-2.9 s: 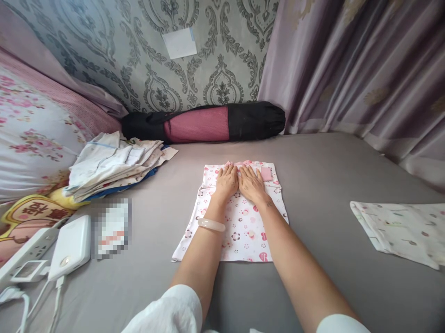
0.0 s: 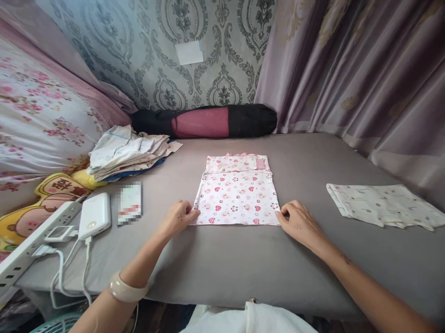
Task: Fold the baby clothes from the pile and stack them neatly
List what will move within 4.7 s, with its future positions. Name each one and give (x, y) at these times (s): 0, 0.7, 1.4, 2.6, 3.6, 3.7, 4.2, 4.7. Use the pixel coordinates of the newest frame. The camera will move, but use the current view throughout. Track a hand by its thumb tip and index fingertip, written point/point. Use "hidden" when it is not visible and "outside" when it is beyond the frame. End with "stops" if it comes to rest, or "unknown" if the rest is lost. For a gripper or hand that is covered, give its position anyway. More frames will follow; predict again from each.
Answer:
white baby shirt with pink hearts and collar: (237, 191) (238, 191) (238, 183) (238, 176) stops
left hand: (198, 210)/(190, 215) (197, 206)/(195, 201) (189, 179)/(196, 180) (211, 161)/(210, 161) (230, 175)/(224, 167) (230, 173)/(226, 164) (233, 174)/(235, 166) (233, 173)/(233, 166)
right hand: (280, 212)/(283, 217) (283, 209)/(277, 206) (288, 191)/(281, 185) (260, 168)/(263, 160) (253, 173)/(257, 165) (247, 172)/(248, 164) (236, 175)/(235, 166) (236, 173)/(236, 164)

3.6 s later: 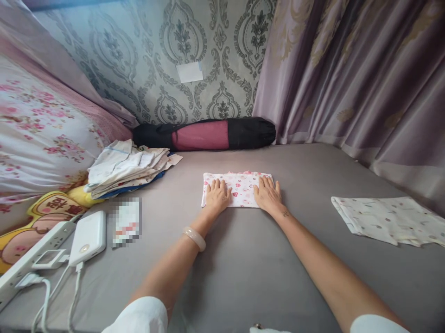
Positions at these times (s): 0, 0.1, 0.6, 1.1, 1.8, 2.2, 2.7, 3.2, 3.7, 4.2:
left hand: (231, 189)/(225, 181) (231, 186)/(226, 177) (234, 188)/(236, 179) (234, 187)/(234, 179) (226, 185)/(215, 178) (224, 186)/(214, 179) (217, 192)/(211, 183) (220, 196)/(217, 185) (221, 192)/(219, 186) (232, 189)/(231, 180)
right hand: (255, 186)/(258, 178) (248, 186)/(249, 176) (237, 188)/(235, 179) (237, 187)/(237, 177) (247, 185)/(252, 176) (254, 183)/(262, 176) (258, 187)/(262, 178) (254, 185)/(260, 176) (249, 185)/(253, 177) (236, 188)/(236, 178)

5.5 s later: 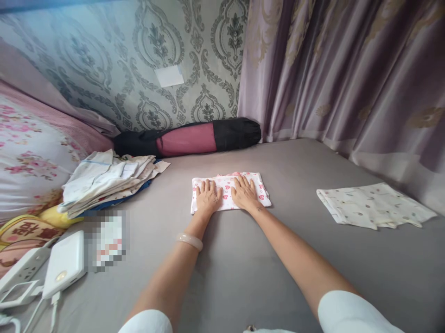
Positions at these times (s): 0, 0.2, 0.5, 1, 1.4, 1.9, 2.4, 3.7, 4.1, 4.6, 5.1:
left hand: (220, 189)/(213, 182) (218, 188)/(210, 182) (215, 189)/(206, 183) (209, 192)/(201, 185) (205, 197)/(199, 189) (203, 203)/(196, 194) (199, 204)/(198, 198) (188, 206)/(193, 197) (185, 205)/(188, 195) (182, 203)/(185, 194) (189, 201)/(191, 194)

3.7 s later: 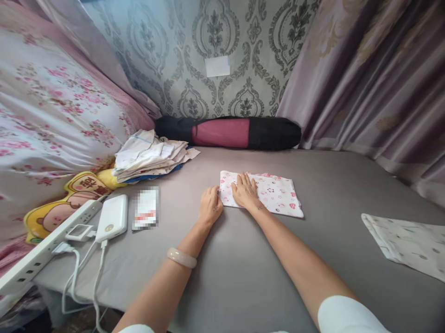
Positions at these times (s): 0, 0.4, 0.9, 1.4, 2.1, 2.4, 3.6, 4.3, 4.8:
left hand: (215, 197)/(221, 189) (212, 195)/(217, 187) (211, 192)/(214, 185) (218, 193)/(220, 186) (232, 201)/(234, 192) unknown
right hand: (233, 184)/(237, 175) (224, 183)/(227, 174) (218, 180)/(221, 172) (223, 189)/(226, 178) (243, 188)/(248, 178) (251, 189)/(255, 179) (275, 189)/(281, 181) (278, 180)/(275, 179) (283, 186)/(277, 178)

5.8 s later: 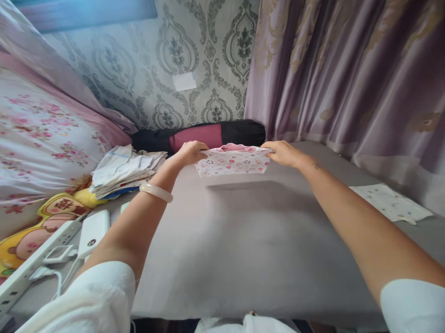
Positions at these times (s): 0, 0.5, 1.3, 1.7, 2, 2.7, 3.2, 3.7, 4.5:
white baby shirt with pink hearts and collar: (233, 160) (235, 191) stops
left hand: (205, 156)/(209, 152) (205, 201)/(215, 197) (229, 189)/(231, 181) (235, 190)/(233, 182) (234, 186)/(233, 181) (231, 187)/(227, 181) (227, 185)/(220, 179) (221, 183)/(214, 178) (210, 190)/(207, 183)
right hand: (268, 155)/(259, 152) (272, 195)/(259, 194) (242, 190)/(237, 182) (238, 191)/(235, 182) (238, 188)/(236, 180) (245, 188)/(243, 179) (248, 185)/(249, 177) (254, 181)/(255, 174) (245, 187)/(246, 180)

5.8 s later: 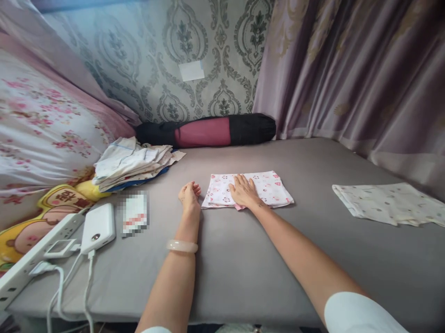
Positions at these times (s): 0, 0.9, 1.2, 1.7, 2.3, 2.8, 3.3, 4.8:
left hand: (194, 183)/(193, 182) (191, 182)/(192, 181) (193, 183)/(195, 181) (192, 182)/(194, 181) (227, 193)/(224, 185) (227, 193)/(223, 183) (229, 195)/(224, 183) (213, 185)/(209, 184)
right hand: (230, 184)/(234, 176) (216, 182)/(220, 175) (209, 185)/(212, 175) (206, 188)/(209, 179) (231, 188)/(230, 179) (242, 183)/(243, 175) (247, 187)/(248, 179) (282, 174)/(278, 181)

